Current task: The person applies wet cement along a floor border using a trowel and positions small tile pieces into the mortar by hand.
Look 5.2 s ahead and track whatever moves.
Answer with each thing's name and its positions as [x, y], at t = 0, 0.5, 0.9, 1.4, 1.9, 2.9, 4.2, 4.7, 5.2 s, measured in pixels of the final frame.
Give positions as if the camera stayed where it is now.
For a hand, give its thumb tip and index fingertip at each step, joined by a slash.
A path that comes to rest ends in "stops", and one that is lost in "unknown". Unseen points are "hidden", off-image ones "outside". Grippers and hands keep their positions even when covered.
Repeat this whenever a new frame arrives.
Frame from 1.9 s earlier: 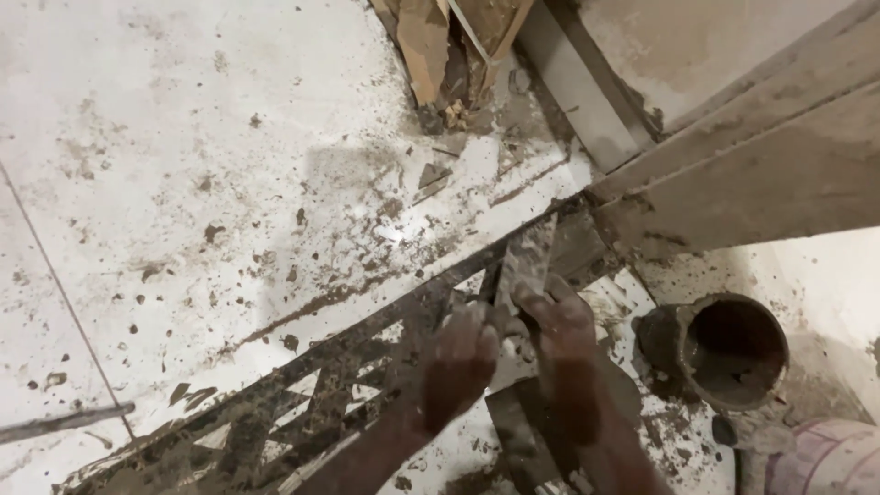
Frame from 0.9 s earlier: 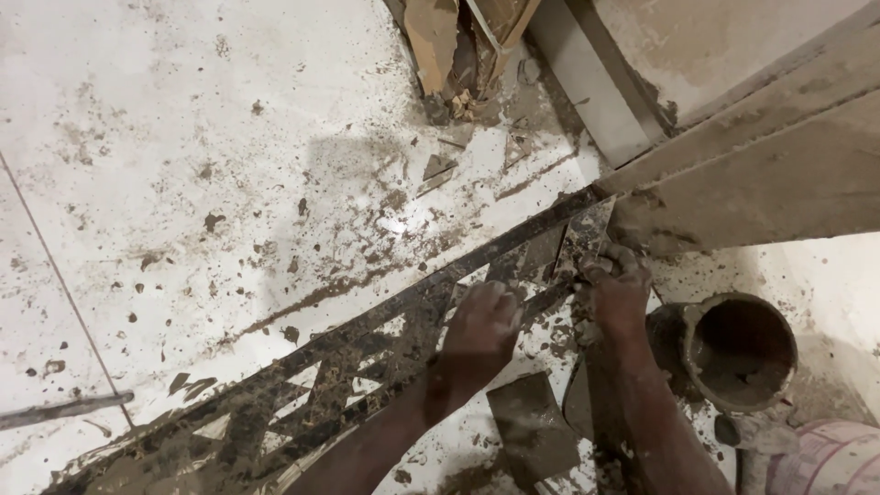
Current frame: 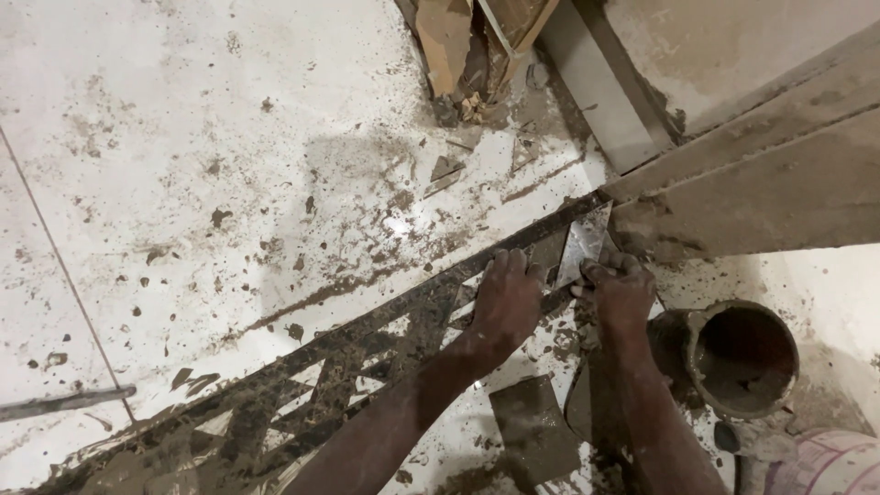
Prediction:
left hand: [530, 287]/[531, 269] [527, 290]/[530, 262] [527, 290]/[529, 260] [527, 292]/[524, 261] [525, 290]/[525, 265] [467, 269]/[472, 259] [299, 454]/[289, 435] [259, 427]/[253, 406] [283, 412]/[269, 390]
right hand: [590, 263]/[596, 252] [574, 254]/[628, 247] [568, 252]/[606, 232] [553, 245]/[616, 241] [556, 248]/[611, 250] [560, 259]/[587, 251] [564, 231]/[575, 221] unknown

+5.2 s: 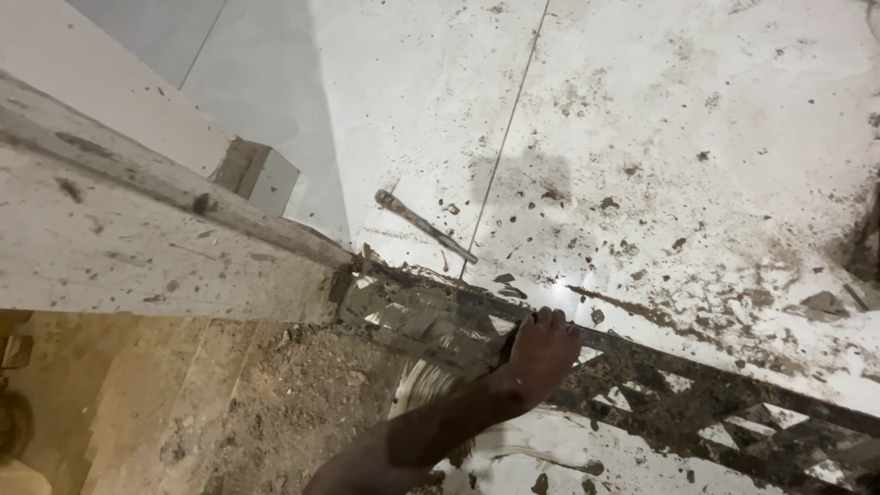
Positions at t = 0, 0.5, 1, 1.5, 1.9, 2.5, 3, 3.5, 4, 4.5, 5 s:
left hand: [561, 356]/[564, 334] [570, 347]/[571, 327] [639, 371]/[624, 352] outside outside outside outside outside outside outside outside
right hand: [858, 395]/[849, 398] outside outside outside outside outside outside outside outside outside outside

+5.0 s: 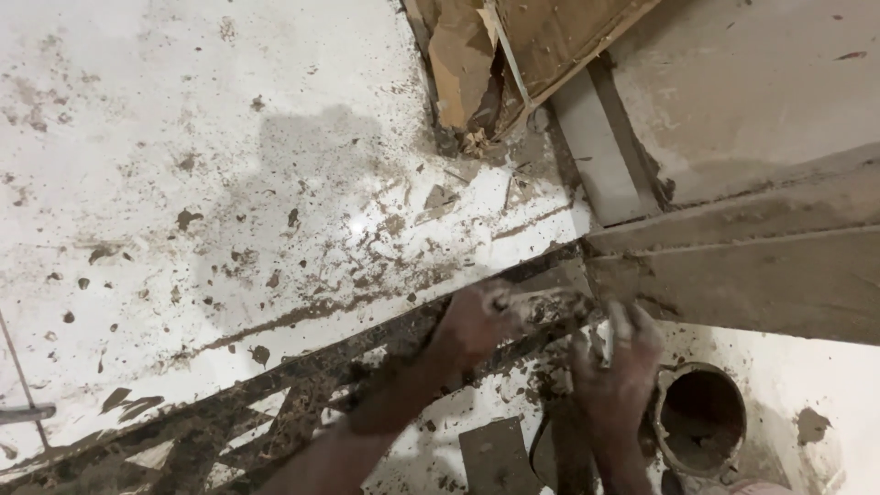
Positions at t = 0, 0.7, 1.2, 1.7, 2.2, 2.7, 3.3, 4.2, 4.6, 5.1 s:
dark marbled tile piece: [553, 308] [571, 291] [572, 286] [535, 321] [574, 315] [578, 291] [590, 317] [575, 285] [571, 279] [573, 276]
left hand: [520, 314]/[519, 299] [524, 356]/[523, 336] [512, 374]/[502, 343] [513, 340]/[495, 309] [549, 361]/[518, 316] [534, 337]/[531, 332] [548, 259]/[547, 224] [540, 252]/[537, 238] [524, 267]/[524, 244] [545, 332]/[541, 297]
right hand: [560, 343]/[591, 310] [548, 296]/[608, 286] [547, 289]/[607, 284] [541, 333]/[572, 298] [553, 335]/[582, 323] [556, 302]/[611, 299] [563, 338]/[613, 328] [555, 311]/[572, 302] [546, 288]/[599, 280] [544, 284]/[601, 280]

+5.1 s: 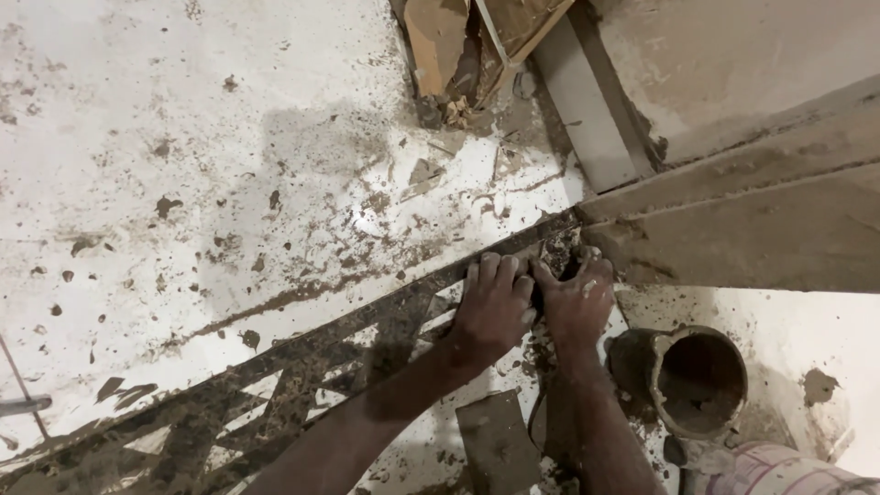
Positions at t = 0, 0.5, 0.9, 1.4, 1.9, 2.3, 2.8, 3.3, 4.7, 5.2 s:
left hand: [531, 312]/[525, 277] [498, 291]/[507, 279] [501, 293]/[502, 287] [525, 303]/[514, 279] [524, 309]/[524, 290] [538, 299]/[533, 283] [541, 293]/[543, 280] [525, 304]/[528, 298] [544, 263]/[537, 247] [544, 261]/[540, 241]
right hand: [530, 264]/[588, 256] [558, 283]/[583, 283] [565, 287]/[574, 280] [572, 302]/[574, 289] [569, 272]/[577, 267] [574, 283]/[576, 270] [573, 285]/[572, 274] [583, 277]/[593, 266] [571, 281]/[573, 274] [573, 281]/[581, 277]

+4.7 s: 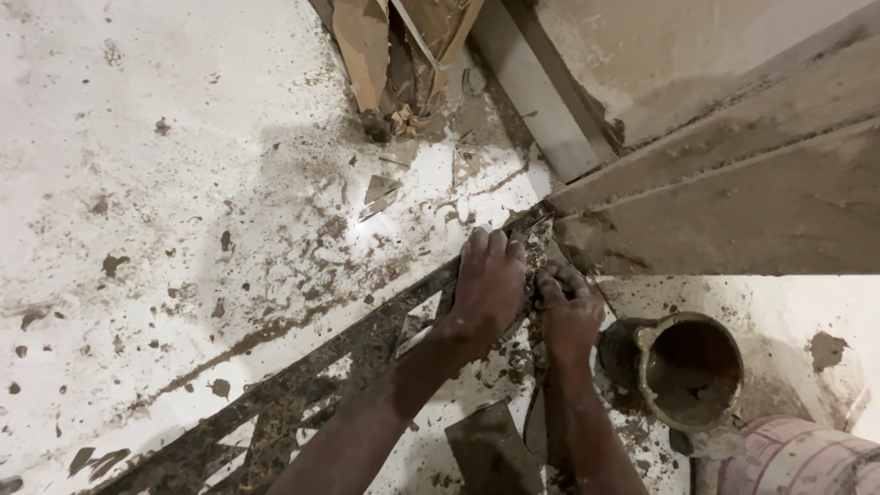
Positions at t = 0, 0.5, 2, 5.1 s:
left hand: [517, 265]/[510, 248] [516, 262]/[511, 242] [393, 338]/[383, 312] unknown
right hand: [547, 279]/[549, 271] [549, 279]/[559, 273] [573, 407]/[551, 380] outside

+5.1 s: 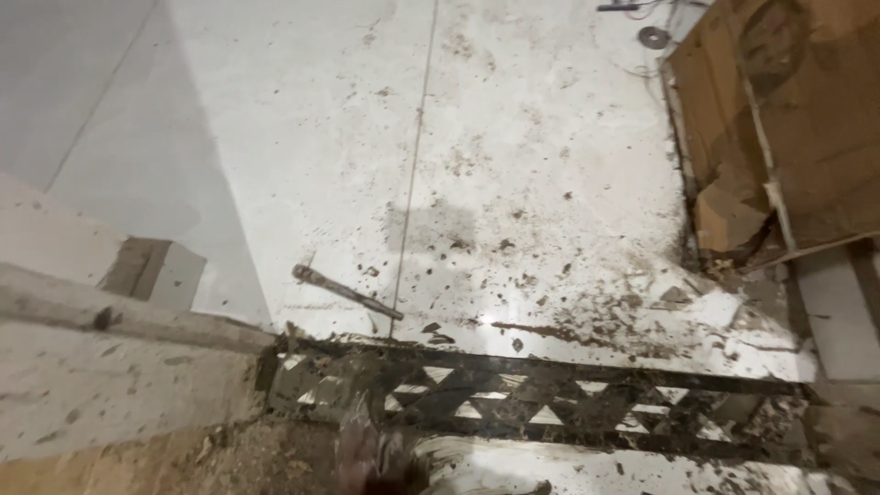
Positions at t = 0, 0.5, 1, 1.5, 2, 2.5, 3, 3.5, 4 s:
dark marbled tile piece: [781, 419] [781, 419] [781, 419] [781, 419] [781, 419] [791, 416] [808, 410] [805, 418] outside

